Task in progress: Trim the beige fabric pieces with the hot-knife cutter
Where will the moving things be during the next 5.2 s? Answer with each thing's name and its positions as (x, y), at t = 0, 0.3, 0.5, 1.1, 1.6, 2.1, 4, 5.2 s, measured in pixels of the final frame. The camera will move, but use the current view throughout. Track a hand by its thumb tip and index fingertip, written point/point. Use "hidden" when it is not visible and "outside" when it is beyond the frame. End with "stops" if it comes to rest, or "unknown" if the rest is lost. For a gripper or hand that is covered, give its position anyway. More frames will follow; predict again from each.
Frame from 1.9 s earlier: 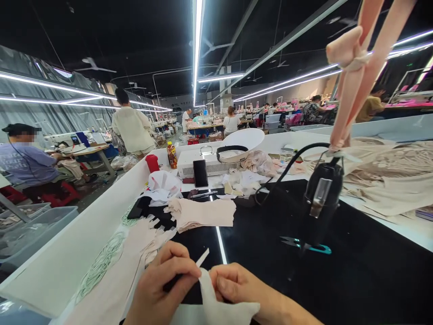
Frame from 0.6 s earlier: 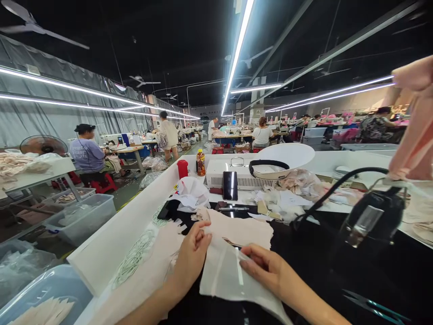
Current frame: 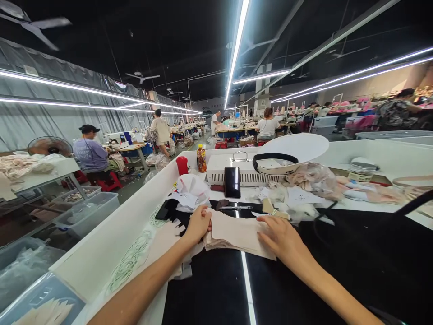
black hot-knife cutter: (408, 246) (408, 246) (408, 246) (408, 246) (408, 246) (408, 246) (408, 246) (334, 246)
beige fabric piece: (156, 253) (156, 253) (156, 253) (156, 253) (137, 304) (132, 308) outside outside
left hand: (216, 213)/(212, 209) (190, 227)/(191, 224) (164, 247)/(166, 248) (144, 254)/(149, 254) (159, 245)/(156, 238) (159, 241)/(158, 246) outside outside
right hand: (261, 232)/(255, 222) (253, 246)/(247, 238) (246, 258)/(240, 253) (239, 284)/(235, 278) (237, 293)/(232, 290) (238, 303)/(232, 302) outside (286, 243)/(308, 239)

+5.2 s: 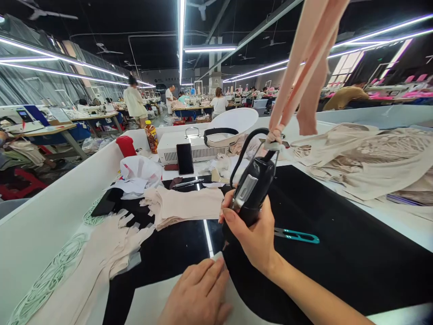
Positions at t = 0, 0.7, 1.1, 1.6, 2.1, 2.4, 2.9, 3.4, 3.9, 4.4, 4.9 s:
black hot-knife cutter: (249, 199) (247, 202) (249, 201) (247, 202) (246, 201) (249, 201) (246, 203) (245, 201) (288, 224) (288, 232) (285, 234)
beige fabric piece: (203, 302) (202, 300) (202, 300) (202, 301) (201, 302) (201, 302) (200, 302) (201, 303) (159, 297) stops
left hand: (232, 301)/(227, 270) (230, 301)/(227, 270) (231, 300)/(227, 270) (229, 298)/(226, 271) (230, 297)/(226, 271) (230, 297)/(225, 271) (230, 294)/(226, 270) (229, 295)/(226, 272) (202, 289)/(206, 266) outside/(237, 299) outside/(235, 299)
right hand: (220, 206)/(236, 198) (219, 210)/(235, 202) (219, 210)/(235, 201) (219, 209)/(232, 200) (217, 209)/(230, 200) (217, 210)/(233, 201) (215, 213)/(231, 203) (216, 210)/(230, 202) (255, 237)/(266, 218) (263, 251)/(269, 233) (261, 254)/(268, 237)

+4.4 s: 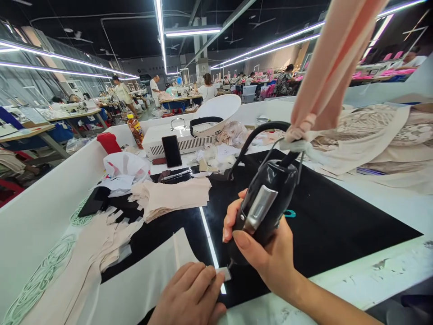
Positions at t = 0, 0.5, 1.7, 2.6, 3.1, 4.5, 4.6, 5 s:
black hot-knife cutter: (262, 209) (260, 211) (267, 220) (275, 216) (239, 212) (243, 223) (247, 223) (260, 222)
beige fabric piece: (152, 282) (153, 282) (152, 283) (146, 289) (148, 291) (149, 290) stops
left hand: (228, 303)/(224, 274) (225, 302)/(221, 274) (215, 290)/(219, 275) (204, 280)/(213, 277) (207, 278)/(215, 275) (206, 281)/(214, 274) stops
right hand: (233, 227)/(242, 211) (231, 230)/(241, 215) (236, 238)/(242, 215) (242, 236)/(246, 204) (210, 231)/(222, 206) (213, 235)/(224, 217) (218, 235)/(228, 213) (229, 240)/(237, 212)

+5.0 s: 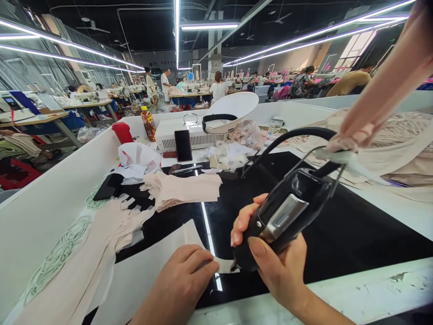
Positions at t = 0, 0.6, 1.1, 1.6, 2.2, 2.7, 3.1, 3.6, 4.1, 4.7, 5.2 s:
black hot-knife cutter: (283, 218) (275, 196) (261, 180) (253, 187) (234, 190) (225, 195) (236, 189) (233, 188) (237, 194) (239, 205) (237, 209)
beige fabric piece: (160, 273) (176, 259) (200, 275) (195, 271) (190, 277) (190, 279) (188, 277) (188, 278) (187, 281) (186, 285) (187, 286)
left hand: (212, 270)/(221, 266) (192, 257)/(199, 255) (203, 261)/(211, 258) (218, 277)/(220, 243) (210, 277)/(210, 247) (207, 271)/(219, 231) (209, 277)/(208, 251) (209, 279)/(207, 250) (207, 281)/(213, 245) (204, 279)/(220, 229) unknown
right hand: (250, 232)/(256, 206) (240, 207)/(257, 194) (233, 190)/(247, 184) (228, 196)/(242, 188) (209, 202)/(222, 193) (199, 213)/(214, 200) (209, 200)/(224, 192) (209, 199)/(223, 193) (208, 208)/(222, 199) (207, 222)/(223, 208) (206, 226)/(218, 210)

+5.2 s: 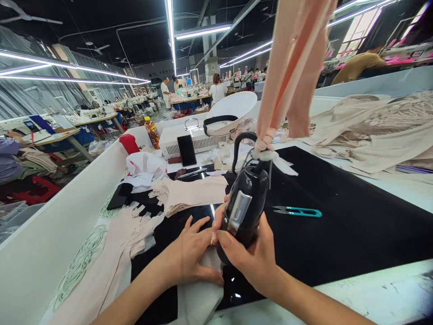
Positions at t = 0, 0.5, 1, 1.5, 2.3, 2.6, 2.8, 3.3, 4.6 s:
black hot-knife cutter: (244, 209) (248, 195) (250, 187) (261, 207) (238, 186) (223, 179) (221, 184) (220, 185) (233, 194)
beige fabric piece: (201, 289) (202, 290) (202, 275) (199, 282) (205, 278) (204, 275) (206, 273) (205, 272) (202, 280)
right hand: (214, 228)/(225, 212) (214, 222)/(234, 200) (219, 205)/(237, 195) (229, 221)/(238, 206) (214, 195)/(224, 181) (199, 191)/(210, 180) (198, 195)/(209, 183) (197, 197)/(207, 186) (206, 205)/(220, 196)

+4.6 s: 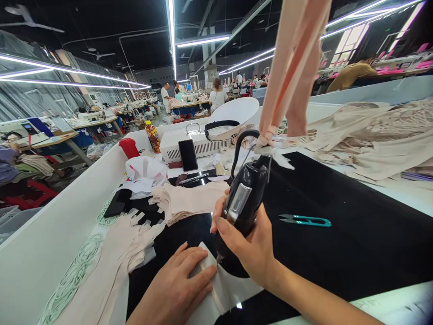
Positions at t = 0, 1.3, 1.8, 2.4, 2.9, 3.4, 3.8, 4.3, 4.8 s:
black hot-knife cutter: (243, 204) (267, 211) hidden hidden hidden hidden hidden hidden (255, 227)
beige fabric piece: (206, 298) (200, 295) (199, 293) (186, 295) (182, 300) (182, 304) (183, 305) stops
left hand: (210, 280)/(217, 269) (220, 289)/(226, 278) (218, 289)/(227, 284) (242, 298)/(244, 288) (234, 299)/(244, 291) stops
right hand: (213, 215)/(229, 206) (221, 224)/(234, 200) (235, 221)/(253, 207) (268, 235)/(292, 224) (267, 235)/(289, 216) (245, 235)/(264, 220) (239, 235)/(256, 217) (229, 229)/(246, 213) (225, 226)/(239, 210)

